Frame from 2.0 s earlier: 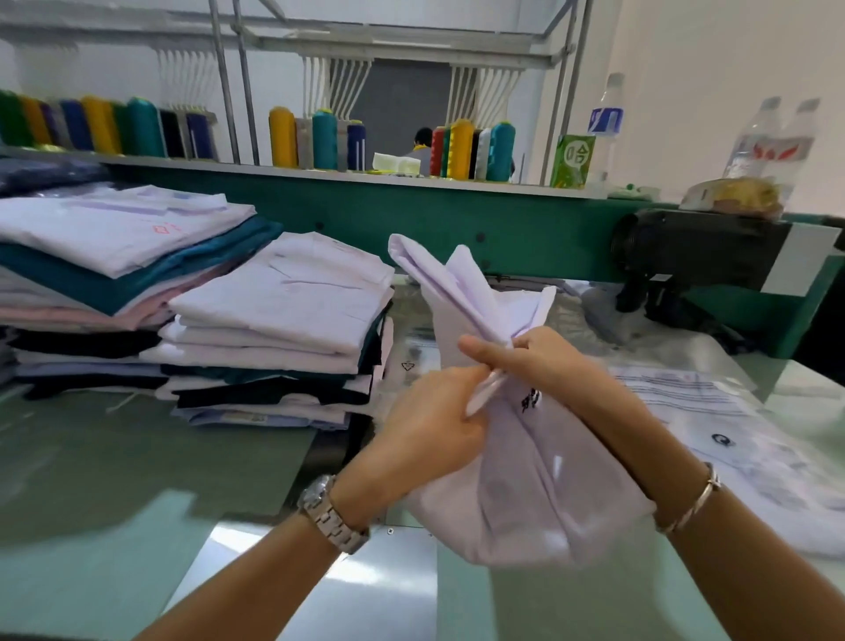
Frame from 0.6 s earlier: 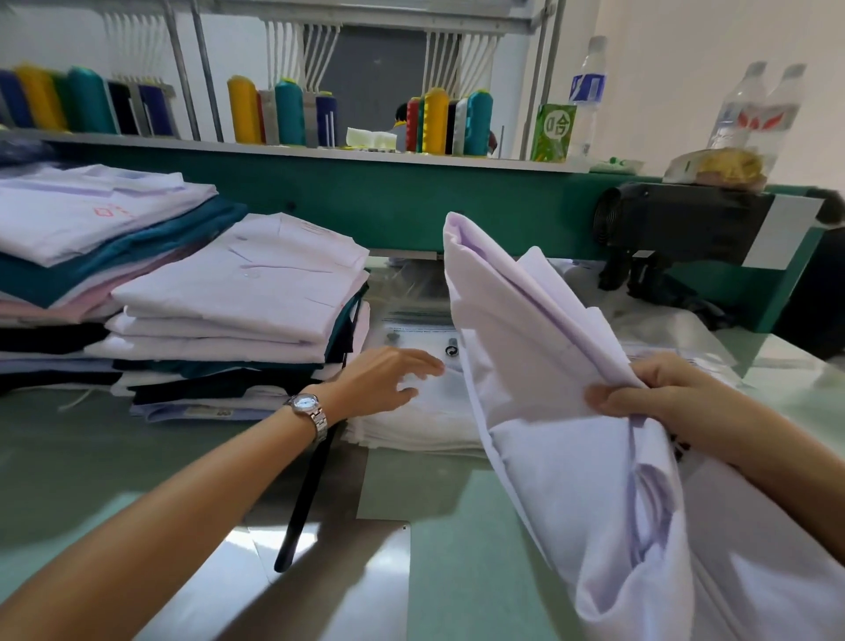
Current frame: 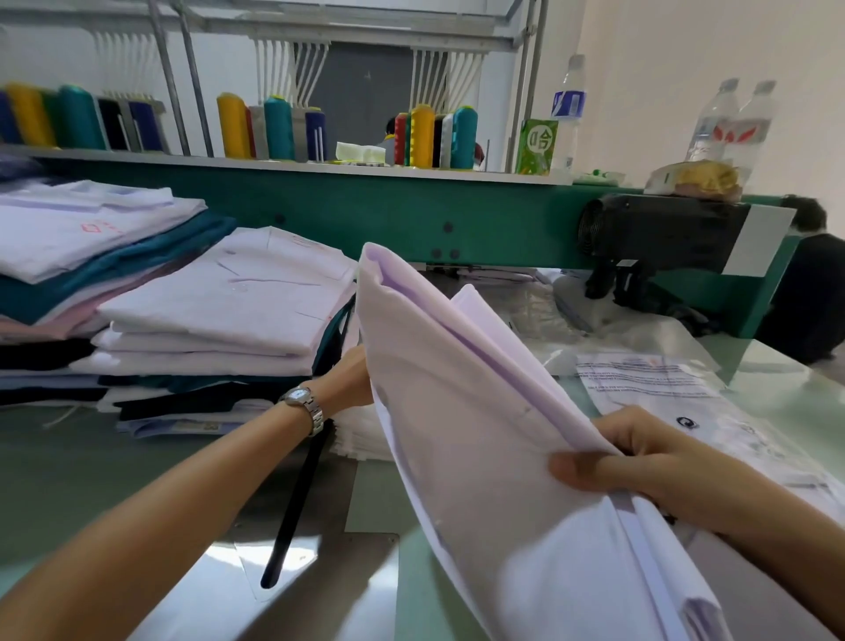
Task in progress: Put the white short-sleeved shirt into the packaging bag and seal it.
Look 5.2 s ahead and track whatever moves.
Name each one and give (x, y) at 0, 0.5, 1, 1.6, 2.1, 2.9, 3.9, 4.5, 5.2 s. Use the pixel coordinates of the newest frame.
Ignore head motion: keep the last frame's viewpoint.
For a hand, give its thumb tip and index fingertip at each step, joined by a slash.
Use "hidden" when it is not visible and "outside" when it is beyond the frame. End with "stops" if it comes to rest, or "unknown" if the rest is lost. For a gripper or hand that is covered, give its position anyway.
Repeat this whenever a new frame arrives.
white shirt with black lettering: (528, 469) (549, 484) (598, 485) (596, 472) (567, 470) (540, 425) (503, 374) (461, 364) (453, 378)
clear printed zip bag: (418, 350) (462, 335) (465, 338) (469, 340) (482, 337) (438, 340) (469, 360) (437, 348) (426, 348)
right hand: (540, 471)/(569, 499) (549, 471)/(603, 483) (567, 449)/(605, 448) (561, 427)/(573, 414) (519, 399)/(527, 397) (511, 370)/(523, 361) (509, 330)/(509, 335) (467, 321)/(476, 324) (375, 332)/(395, 332)

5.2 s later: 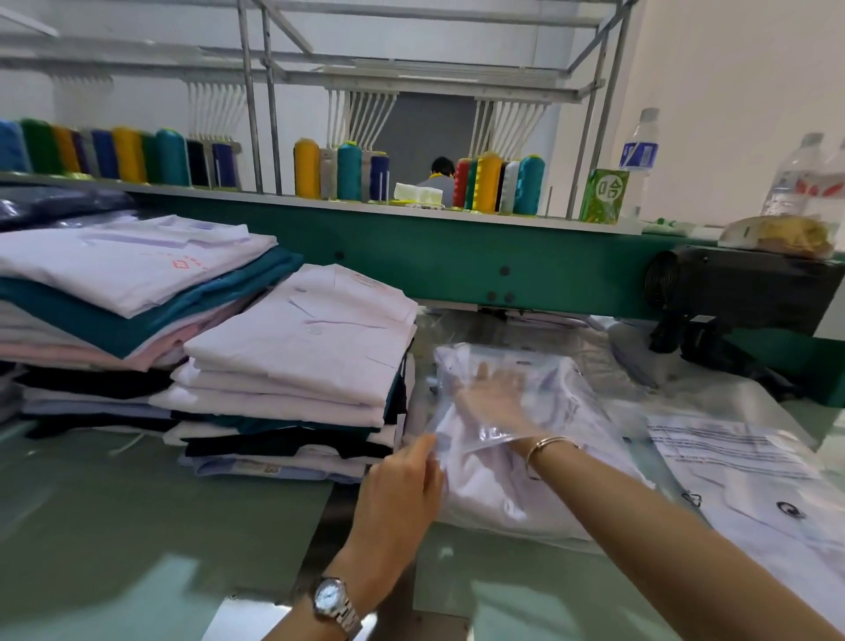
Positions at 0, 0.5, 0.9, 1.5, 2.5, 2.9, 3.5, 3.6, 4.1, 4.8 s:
white shirt with black lettering: (522, 436) (527, 435) (520, 438) (516, 437) (513, 433) (518, 433) (517, 437) (519, 437) (513, 435) (535, 460)
clear printed zip bag: (522, 416) (521, 430) (519, 433) (513, 433) (500, 433) (500, 430) (500, 431) (502, 431) (499, 430) (524, 468)
left hand: (438, 454)/(449, 433) (416, 505)/(428, 470) (420, 492)/(430, 462) (422, 488)/(412, 440) (610, 504)/(621, 510) (609, 495)/(615, 504) (617, 468)/(629, 483) (633, 479)/(643, 487) (646, 506)/(633, 500) (523, 382)/(503, 375)
right hand: (442, 381)/(457, 380) (430, 424)/(436, 405) (437, 507)/(429, 464) (453, 457)/(447, 450) (586, 501)/(575, 491) (599, 480)/(572, 460) (571, 511)/(574, 505) (567, 527)/(573, 521) (629, 593)/(608, 558) (544, 358)/(537, 369)

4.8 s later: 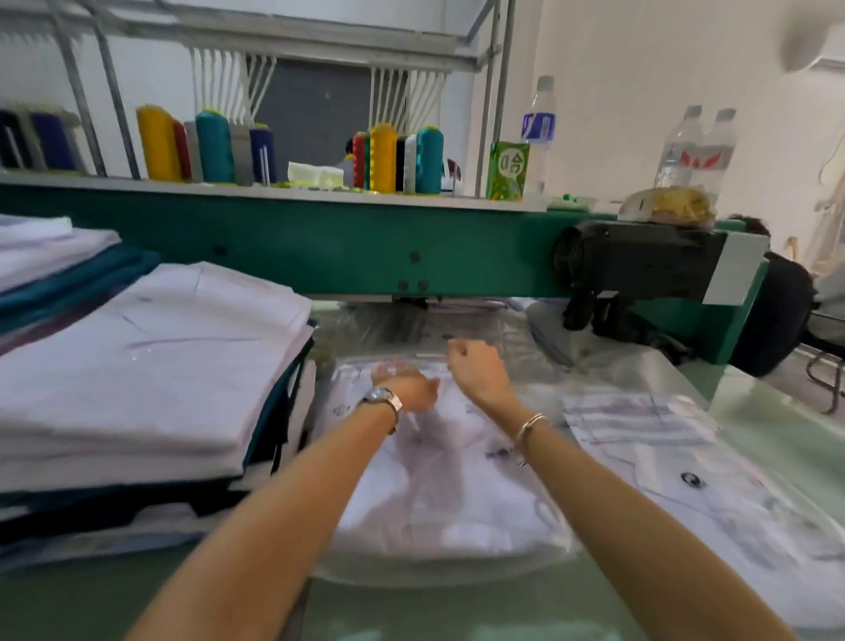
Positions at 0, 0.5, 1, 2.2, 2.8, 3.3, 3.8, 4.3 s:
white shirt with black lettering: (442, 469) (419, 453) stops
clear printed zip bag: (442, 469) (427, 469) (427, 469) (418, 452) (417, 453) (423, 456) (425, 456) (430, 461)
left hand: (434, 377)/(415, 369) (412, 381)/(396, 356) (406, 385)/(377, 364) (571, 548)/(559, 523) (542, 535)/(536, 542) (583, 540)/(560, 550) (512, 537)/(494, 570) (350, 548)/(333, 575)
right hand: (453, 349)/(447, 361) (417, 376)/(432, 344) (413, 383)/(431, 364) (564, 498)/(565, 507) (562, 545)/(573, 571) (573, 537)/(595, 566) (573, 539)/(600, 571) (575, 541)/(604, 570)

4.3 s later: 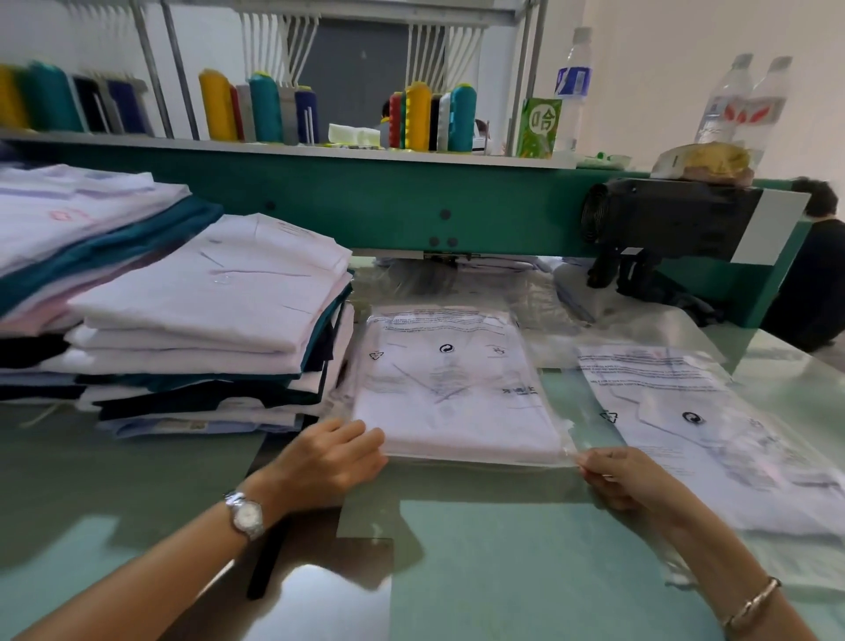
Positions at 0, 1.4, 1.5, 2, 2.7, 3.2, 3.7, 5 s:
white shirt with black lettering: (449, 386) (449, 386) (449, 386) (449, 386) (452, 387) (455, 372) (627, 373) (696, 441)
clear printed zip bag: (449, 386) (433, 378) (433, 378) (433, 378) (452, 387) (455, 371) (628, 373) (696, 441)
left hand: (381, 445)/(367, 462) (458, 455)/(502, 414) (458, 454)/(500, 414) (465, 430)/(485, 406) (374, 366)/(372, 372) (386, 345)/(376, 321) (519, 330)/(517, 333) (609, 413)/(596, 403)
right hand: (572, 458)/(594, 479) (393, 339)/(397, 315) (393, 340)/(397, 318) (399, 347)/(399, 324) (514, 363)/(525, 374) (521, 342)/(522, 340) (684, 323)/(694, 317) (779, 427)/(772, 422)

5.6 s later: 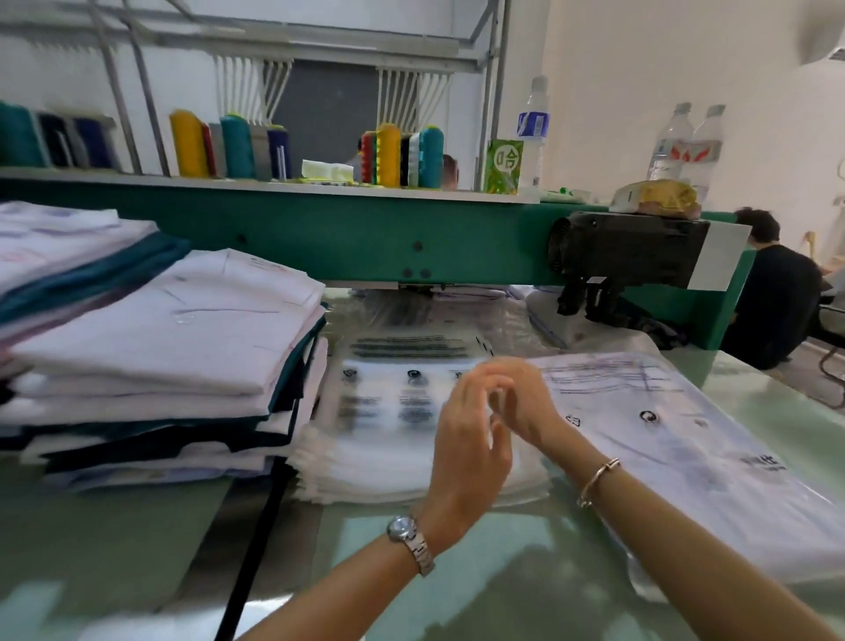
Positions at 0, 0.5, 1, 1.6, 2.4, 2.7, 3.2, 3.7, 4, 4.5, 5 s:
left hand: (489, 420)/(505, 381) (319, 431)/(331, 406) (311, 434)/(317, 425) (305, 440)/(302, 444) (301, 440)/(304, 443) (298, 439)/(300, 443) (297, 439)/(299, 438) (401, 510)/(412, 459) (389, 543)/(391, 487) (389, 554)/(400, 497) (280, 395)/(288, 360)
right hand: (492, 385)/(486, 395) (355, 447)/(375, 465) (374, 455)/(374, 459) (353, 447)/(355, 444) (534, 441)/(531, 438) (550, 448)/(553, 444) (413, 440)/(417, 442) (410, 441)/(396, 441) (425, 411)/(406, 403) (418, 429)/(414, 393) (411, 447)/(403, 415)

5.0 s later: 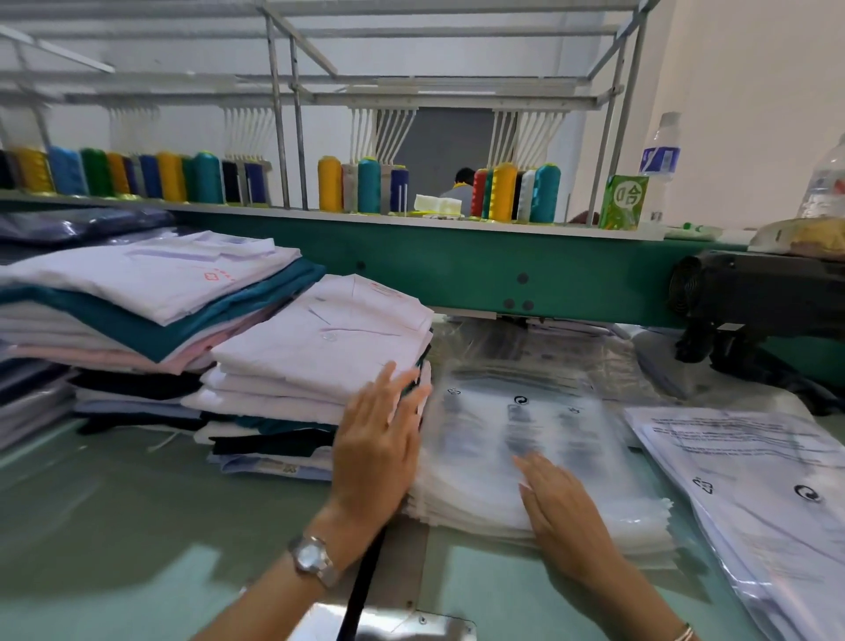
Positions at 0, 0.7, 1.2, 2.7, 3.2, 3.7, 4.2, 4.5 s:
white shirt with red logo: (330, 333) (326, 326) (379, 386) (583, 498) (667, 531) (632, 552) (621, 590) (623, 602)
clear printed zip bag: (518, 430) (518, 430) (518, 430) (518, 430) (518, 430) (481, 434) (547, 429) (549, 430)
left hand: (411, 414)/(421, 382) (366, 332)/(356, 323) (458, 440)/(468, 408) (587, 543)/(595, 478) (475, 478)/(471, 453) (467, 448)/(497, 429) (457, 435)/(473, 406) (462, 443)/(488, 407)
right hand: (522, 482)/(513, 448) (524, 478)/(520, 444) (502, 376)/(463, 385) (556, 456)/(567, 481) (631, 470)/(662, 485) (619, 512)/(651, 546) (622, 587)/(658, 616) (625, 590)/(680, 619)

